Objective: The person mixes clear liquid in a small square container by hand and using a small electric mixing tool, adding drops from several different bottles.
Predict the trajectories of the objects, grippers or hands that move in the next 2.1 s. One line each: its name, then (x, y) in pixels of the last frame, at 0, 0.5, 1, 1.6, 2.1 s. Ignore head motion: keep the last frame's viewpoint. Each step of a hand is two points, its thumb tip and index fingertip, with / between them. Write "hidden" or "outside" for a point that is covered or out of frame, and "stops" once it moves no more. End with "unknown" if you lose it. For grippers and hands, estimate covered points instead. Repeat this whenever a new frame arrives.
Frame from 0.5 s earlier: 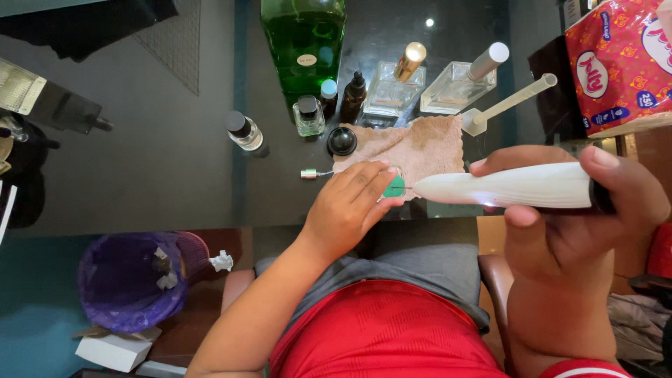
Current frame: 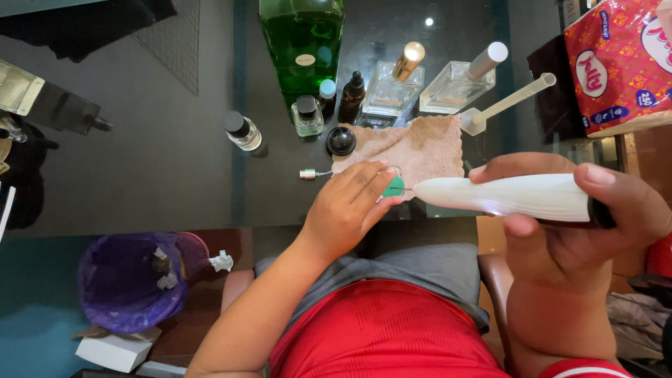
white electric mixer with green disc on its shaft: (509, 196) (514, 200) (559, 200) (598, 156) (542, 154)
left hand: (399, 200)/(394, 175) (397, 200)/(392, 174) (397, 203)/(387, 163) (391, 202)/(375, 148) (388, 201)/(378, 150)
right hand: (513, 220)/(588, 191) (519, 229)/(599, 191) (577, 232)/(653, 173) outside/(625, 146) (583, 159)/(609, 153)

